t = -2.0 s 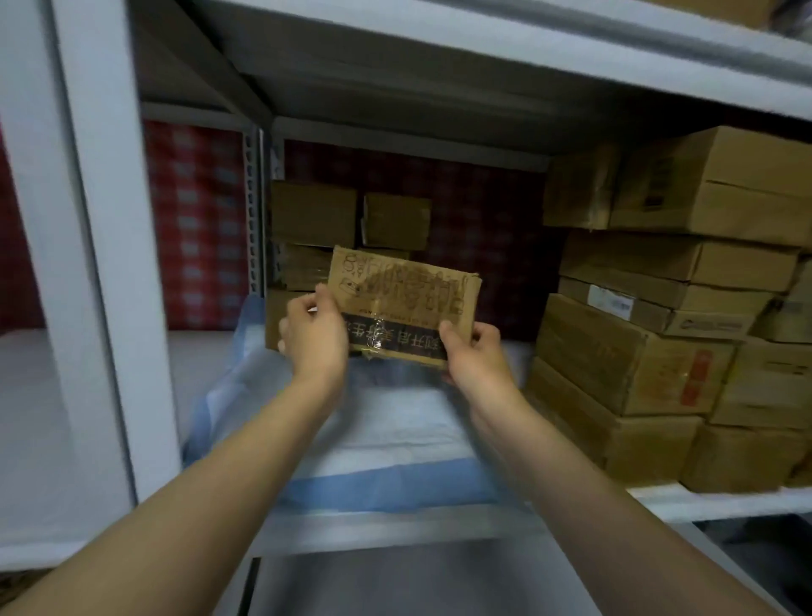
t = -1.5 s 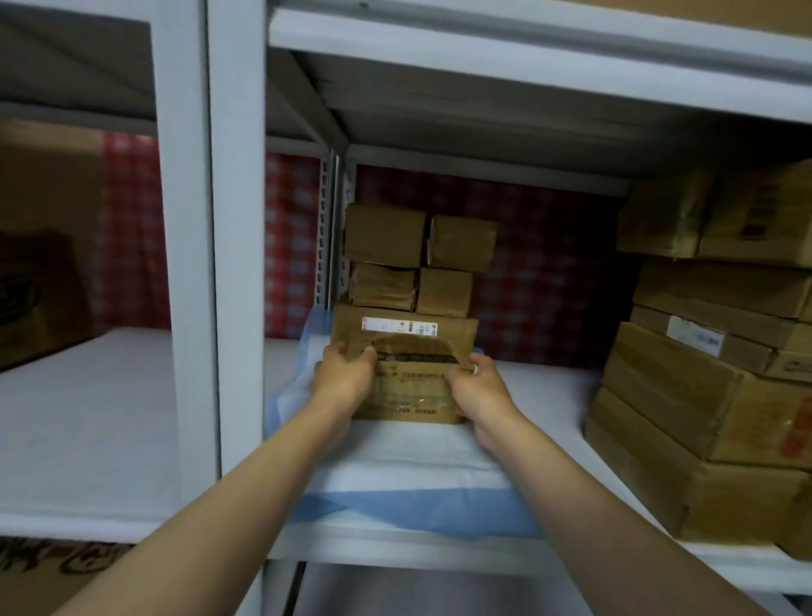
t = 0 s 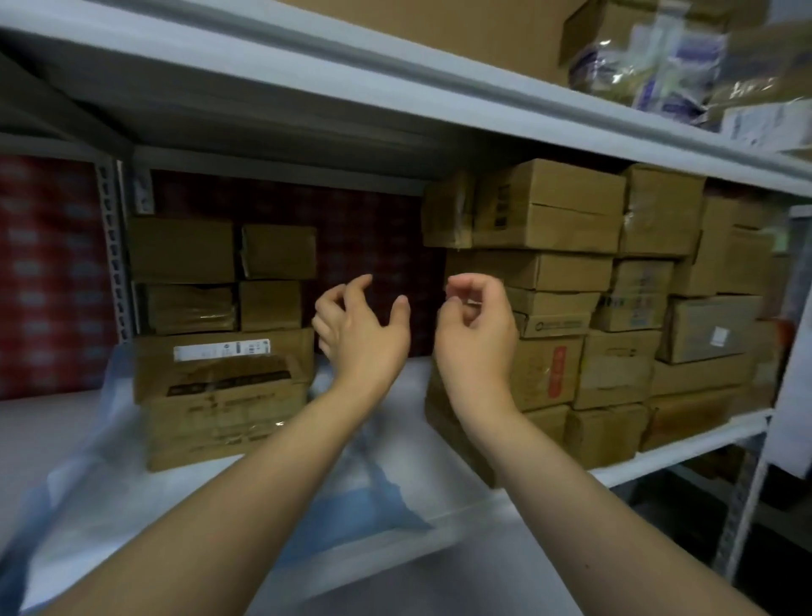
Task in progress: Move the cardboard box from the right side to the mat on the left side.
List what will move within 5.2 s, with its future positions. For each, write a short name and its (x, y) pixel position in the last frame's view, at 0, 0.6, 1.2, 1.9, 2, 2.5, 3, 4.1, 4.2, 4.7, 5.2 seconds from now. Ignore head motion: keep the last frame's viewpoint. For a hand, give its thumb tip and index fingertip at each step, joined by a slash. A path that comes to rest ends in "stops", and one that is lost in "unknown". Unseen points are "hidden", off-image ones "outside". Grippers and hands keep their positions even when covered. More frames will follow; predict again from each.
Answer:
small taped cardboard box: (448, 211) (448, 211) (448, 211) (343, 219) (324, 227) (275, 259) (221, 302) (204, 346) (203, 346) (190, 348) (190, 348)
small cardboard box with barcode: (548, 207) (548, 207) (548, 207) (439, 218) (419, 226) (377, 276) (326, 307) (298, 337) (297, 337) (287, 339) (287, 339)
left hand: (401, 294)/(365, 272) (440, 226)/(411, 231) (420, 198)/(440, 210) (290, 221)/(307, 219) (265, 237)/(284, 228) (164, 280)/(204, 272) (90, 311)/(154, 314) (136, 326)/(133, 326) (137, 326)/(132, 326) (240, 296)/(191, 278) (464, 262)/(451, 251)
right hand: (453, 298)/(451, 277) (565, 232)/(597, 212) (525, 227)/(587, 198) (432, 253)/(482, 201) (423, 278)/(466, 221) (376, 338)/(418, 282) (330, 347)/(365, 309) (299, 356)/(332, 305) (301, 354)/(332, 304) (343, 329)/(369, 294) (557, 281)/(585, 248)

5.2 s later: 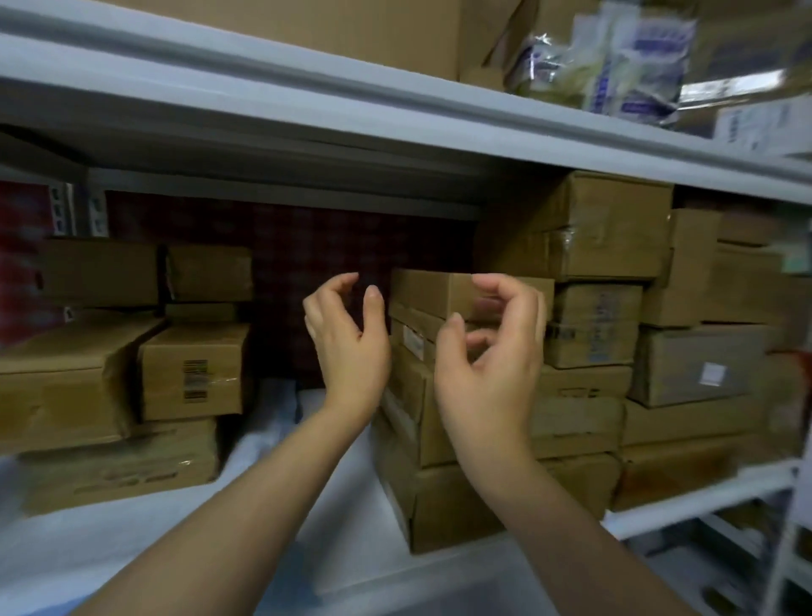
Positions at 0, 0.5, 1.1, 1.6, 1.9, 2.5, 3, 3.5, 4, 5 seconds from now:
flat cardboard box with spotted lid: (450, 292) (450, 292) (450, 292) (450, 292) (461, 296) (383, 279) (322, 286) (276, 317) (250, 311) (186, 464)
pair of thin cardboard boxes with white label: (416, 333) (416, 333) (416, 333) (416, 333) (457, 348) (400, 349) (326, 394) (204, 435) (189, 409) (129, 394)
left hand: (371, 289)/(359, 276) (385, 281)/(380, 287) (411, 234)/(405, 250) (403, 251)/(421, 284) (435, 257)/(456, 291) (340, 267)/(377, 280) (251, 305)/(210, 278) (133, 333)/(71, 290) (3, 264)/(14, 255) outside
right hand: (452, 314)/(476, 275) (539, 324)/(580, 303) (538, 285)/(575, 270) (512, 296)/(543, 286) (505, 288)/(529, 283) (439, 294)/(464, 263) (340, 326)/(371, 306) (251, 373)/(256, 365) (270, 327)/(256, 324) (160, 511)/(230, 374)

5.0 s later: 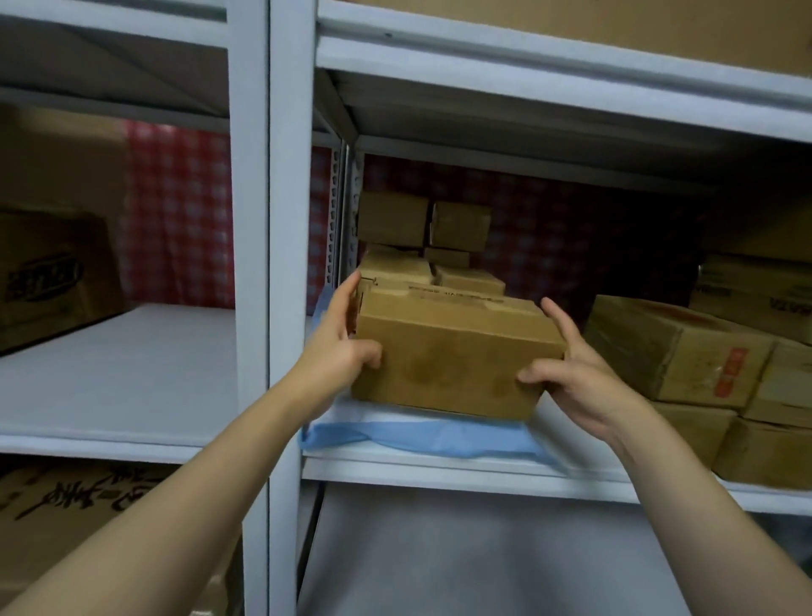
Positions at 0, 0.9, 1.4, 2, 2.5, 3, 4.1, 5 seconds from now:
flat cardboard box with spotted lid: (454, 362) (430, 392) (431, 397) (457, 349) (479, 319) (441, 344) (437, 342) (440, 355)
pair of thin cardboard boxes with white label: (450, 305) (437, 350) (439, 354) (467, 285) (458, 379) (435, 391) (432, 397) (434, 404)
left hand: (376, 353)/(364, 270) (387, 313)/(368, 310) (382, 319)/(371, 317) (384, 246)/(397, 256) (403, 268)/(407, 276) (374, 303)/(360, 335) (389, 311)/(365, 319) (396, 330)/(380, 334)
right hand: (512, 376)/(535, 301) (466, 377)/(493, 330) (461, 392)/(489, 334) (497, 366)/(551, 279) (530, 305)/(512, 320) (490, 332)/(481, 339) (485, 335)/(478, 332) (488, 351)/(483, 348)

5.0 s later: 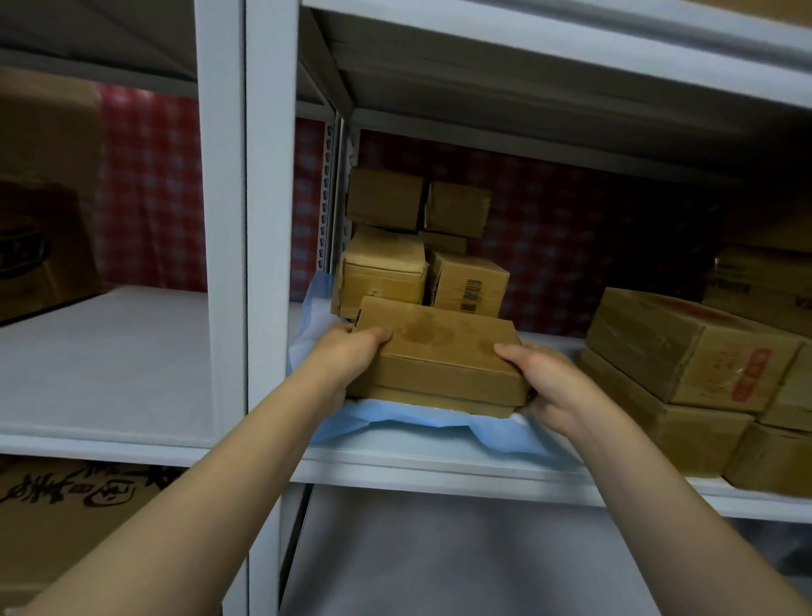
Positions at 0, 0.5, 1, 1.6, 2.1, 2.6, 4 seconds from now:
small taped cardboard box: (382, 271) (382, 271) (382, 271) (382, 271) (382, 271) (414, 261) (417, 272)
small cardboard box with barcode: (468, 285) (468, 285) (468, 285) (468, 285) (468, 285) (468, 285) (532, 357)
flat cardboard box with spotted lid: (439, 349) (439, 345) (532, 291) (475, 344) (441, 346) (449, 347) (441, 339)
pair of thin cardboard boxes with white label: (431, 401) (430, 403) (431, 375) (384, 377) (421, 389) stops
left hand: (391, 321)/(373, 324) (386, 293)/(367, 300) (414, 388)/(389, 359) (405, 367)/(381, 346) (350, 287)/(358, 303) (394, 234)/(376, 265) (401, 255)/(324, 232)
right hand: (491, 345)/(486, 342) (496, 334)/(494, 329) (570, 333)/(549, 337) (538, 336)/(526, 342) (496, 343)/(489, 344) (499, 341)/(484, 338) (534, 320)/(543, 316)

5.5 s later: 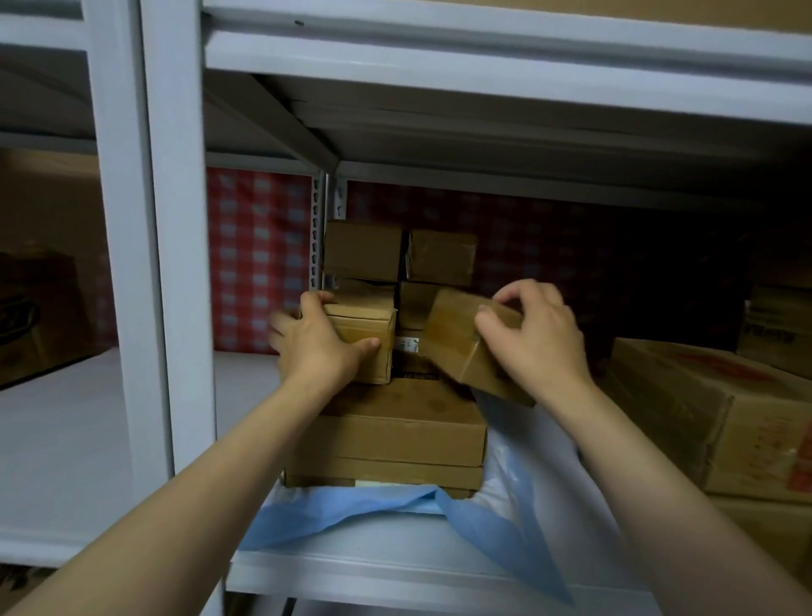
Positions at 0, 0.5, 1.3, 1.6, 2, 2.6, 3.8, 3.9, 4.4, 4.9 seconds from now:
small cardboard box with barcode: (476, 345) (434, 350) stops
cardboard box with red print: (713, 415) (713, 415) (713, 415) (713, 415) (713, 415) (687, 397) (393, 331) (402, 291) (402, 268) (403, 257)
left hand: (376, 334)/(329, 294) (359, 337)/(330, 292) (393, 312)/(341, 249) (519, 338)/(481, 281) (624, 368)/(597, 342) (570, 303)/(588, 316) (257, 271)/(258, 251) (269, 238)/(269, 217) (332, 245)/(306, 212) (359, 271)/(319, 226)
right hand: (478, 308)/(491, 298) (448, 336)/(456, 302) (467, 342)/(486, 302) (628, 362)/(700, 330) (690, 412)/(790, 382) (723, 415)/(799, 342) (477, 336)/(538, 266) (476, 293)/(549, 231) (450, 269)/(491, 230) (469, 278)/(501, 249)

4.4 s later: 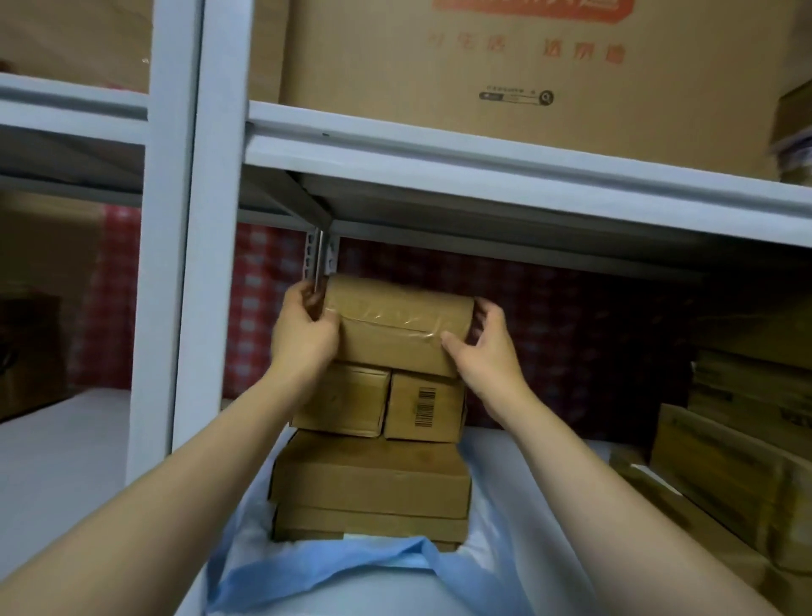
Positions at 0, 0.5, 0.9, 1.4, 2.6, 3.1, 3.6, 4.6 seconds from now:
cardboard box with large dark stain: (704, 533) (704, 533) (704, 533) (656, 543) (441, 397) (379, 413) (380, 414) hidden
left hand: (333, 305)/(309, 274) (357, 330)/(322, 288) (524, 380)/(519, 339) (592, 450)/(568, 464) (326, 352)/(343, 342) (308, 393)/(296, 377) (415, 403)/(371, 342) outside/(750, 305)
right hand: (438, 330)/(474, 295) (454, 338)/(483, 312) (572, 439)/(615, 419) (691, 519)/(735, 504) (489, 374)/(521, 347) (427, 407)/(462, 369) (476, 417)/(520, 383) outside

